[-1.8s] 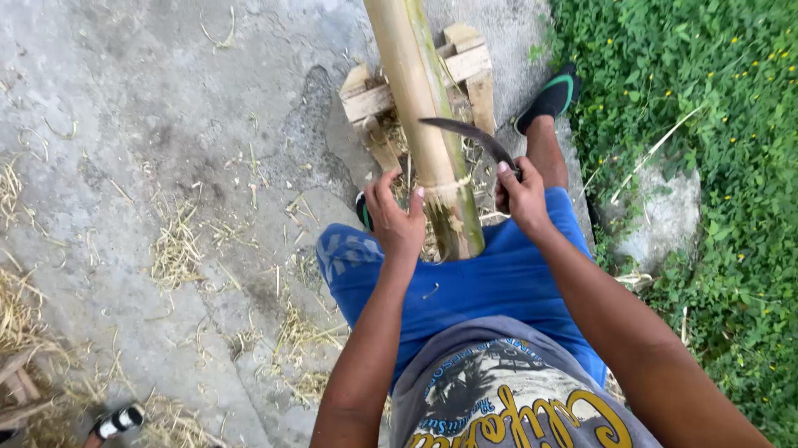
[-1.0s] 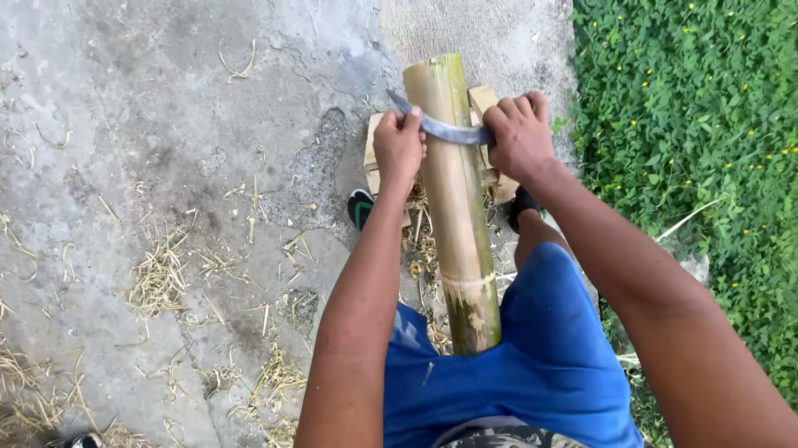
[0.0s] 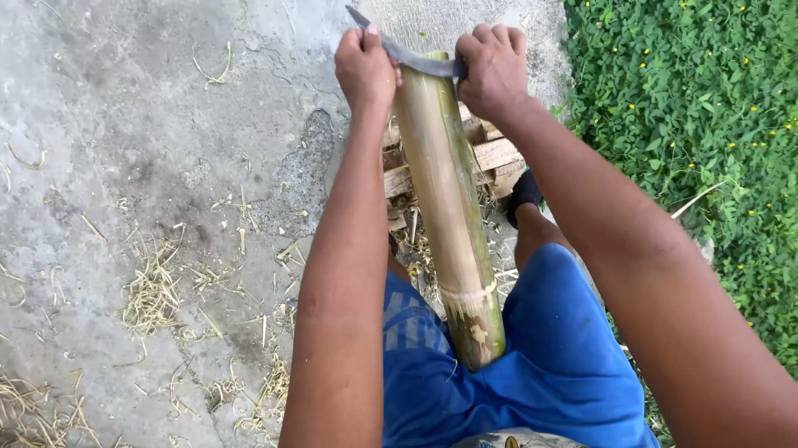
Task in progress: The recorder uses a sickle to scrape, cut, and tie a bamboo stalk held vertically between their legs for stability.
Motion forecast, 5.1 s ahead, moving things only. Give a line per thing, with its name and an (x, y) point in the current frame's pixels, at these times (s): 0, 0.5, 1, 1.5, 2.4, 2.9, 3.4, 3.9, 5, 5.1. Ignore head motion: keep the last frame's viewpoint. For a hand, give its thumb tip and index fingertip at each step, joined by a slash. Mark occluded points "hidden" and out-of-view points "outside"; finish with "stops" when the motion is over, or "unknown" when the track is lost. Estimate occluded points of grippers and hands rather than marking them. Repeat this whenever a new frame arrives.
curved metal sickle: (430, 66) (440, 66) (440, 93) (434, 32) (442, 91) (440, 35) (436, 30) (441, 50) (449, 106) (459, 132)
left hand: (370, 28)/(385, 49) (386, 24)/(396, 48) (386, 63)/(398, 83) (375, 9)/(383, 35) (385, 63)/(397, 80) (380, 10)/(392, 30) (374, 11)/(388, 30) (380, 27)/(394, 46) (398, 94)/(407, 112) (415, 163)/(416, 167)
right hand: (470, 69)/(465, 64) (476, 64)/(471, 63) (482, 86)/(477, 82) (476, 49)/(470, 42) (481, 77)/(481, 77) (482, 35)/(476, 31) (477, 11)/(482, 18) (479, 30)/(485, 36) (494, 96)/(494, 93) (503, 121)/(503, 120)

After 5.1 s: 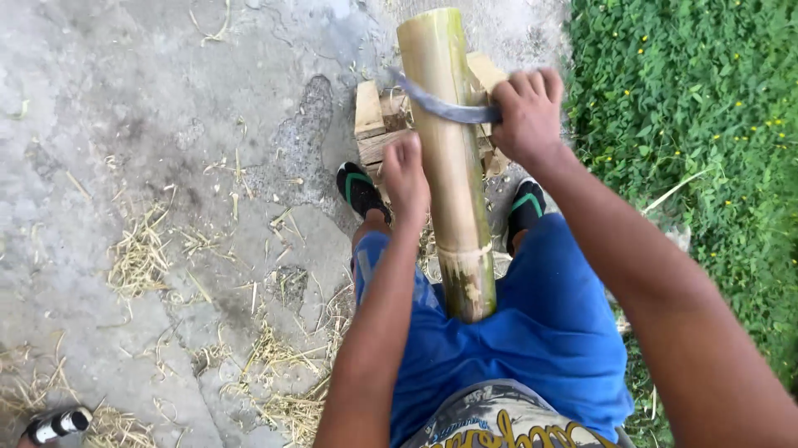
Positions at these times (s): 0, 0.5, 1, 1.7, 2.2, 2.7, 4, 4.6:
curved metal sickle: (459, 113) (556, 115) (556, 130) (470, 150) (450, 14) hidden (481, 221) (511, 353)
thick green bamboo stalk: (453, 168) (451, 205) (458, 208) (475, 180) stops
left hand: (414, 139)/(414, 145) (494, 282)/(432, 241) (463, 294)/(476, 256) (417, 179)/(396, 155) (413, 24)/(398, 22) (399, 2)/(388, 10) (437, 222)/(426, 227) (466, 341)/(460, 343)
right hand: (503, 107)/(503, 106) (544, 166)/(563, 157) (548, 184)/(559, 176) (507, 160)/(512, 177) (477, 25)/(498, 47) outside (496, 228)/(521, 229) (527, 356)/(543, 348)

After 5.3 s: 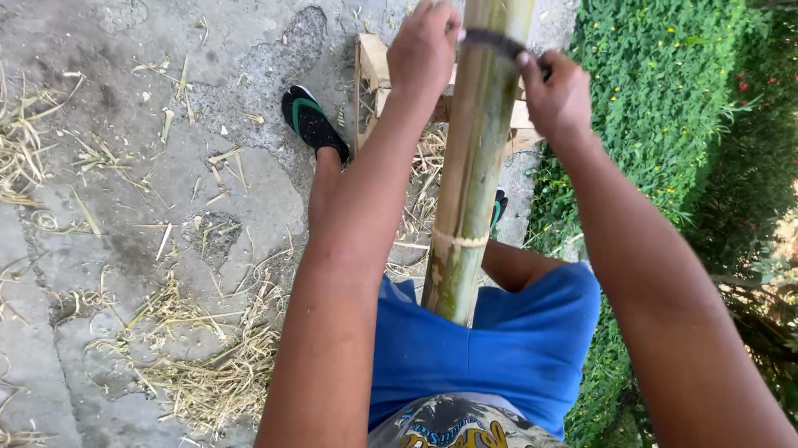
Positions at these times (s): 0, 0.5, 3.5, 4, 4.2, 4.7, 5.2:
curved metal sickle: (499, 41) (498, 12) hidden hidden hidden (454, 99) (424, 217)
left hand: (458, 31)/(449, 30) outside/(425, 7) (348, 45)/(344, 40) unknown
right hand: (522, 59)/(532, 84) (516, 18)/(529, 37) (515, 45)/(516, 47) unknown

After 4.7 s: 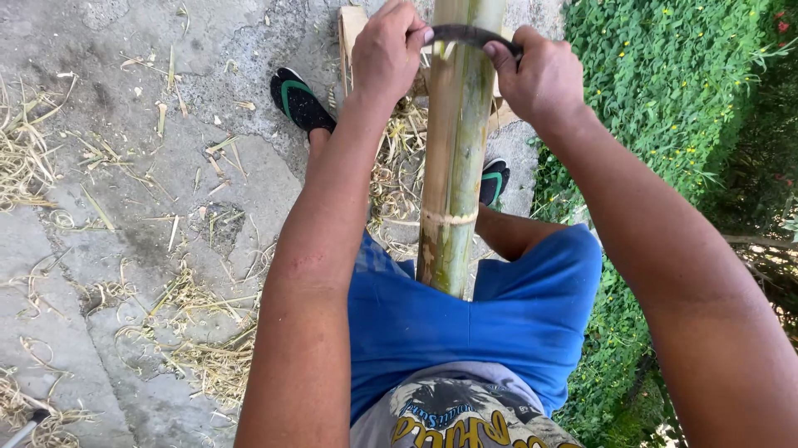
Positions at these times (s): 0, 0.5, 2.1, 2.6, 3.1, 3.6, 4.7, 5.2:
curved metal sickle: (471, 35) (446, 169) (469, 73) (442, 229) (462, 176) outside (447, 156) (451, 235)
left hand: (427, 30)/(415, 33) (408, 164)/(398, 170) unknown
right hand: (489, 45)/(515, 62) (462, 178)/(484, 185) (492, 84)/(513, 97) (456, 239)/(475, 241) (482, 182)/(497, 188) outside (461, 159)/(486, 165) (468, 234)/(482, 232)

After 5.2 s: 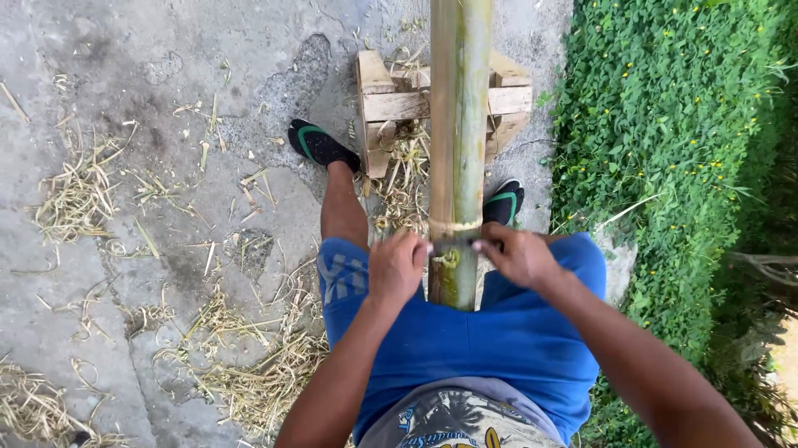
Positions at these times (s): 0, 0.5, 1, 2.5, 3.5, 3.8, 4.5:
curved metal sickle: (460, 240) outside hidden (455, 272) hidden hidden (456, 155)
left hand: (426, 245)/(420, 246) (422, 2)/outside unknown
right hand: (475, 239)/(489, 238) (476, 8)/(495, 20) outside/(498, 2) (471, 276)/(485, 279) unknown

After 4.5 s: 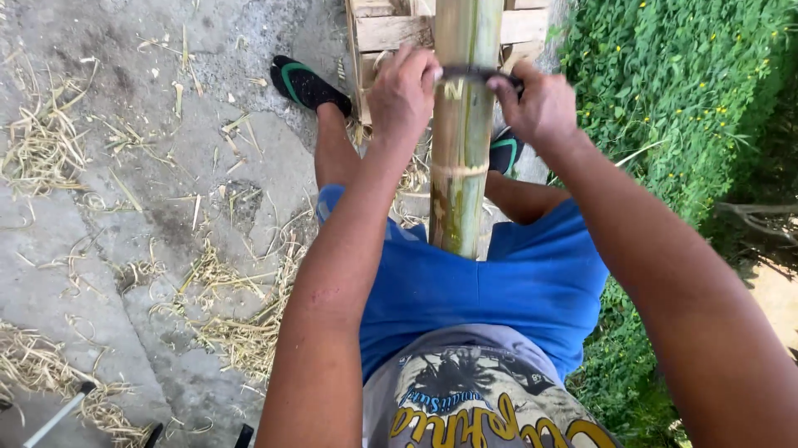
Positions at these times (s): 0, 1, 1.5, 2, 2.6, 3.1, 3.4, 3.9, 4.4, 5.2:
curved metal sickle: (474, 72) (477, 44) (474, 4) outside (453, 93) (451, 194) (449, 254) (470, 17) (471, 24) (473, 35)
left hand: (437, 67)/(430, 69) (440, 36)/(435, 42) unknown
right hand: (491, 77)/(515, 89) (499, 47)/(515, 69) unknown

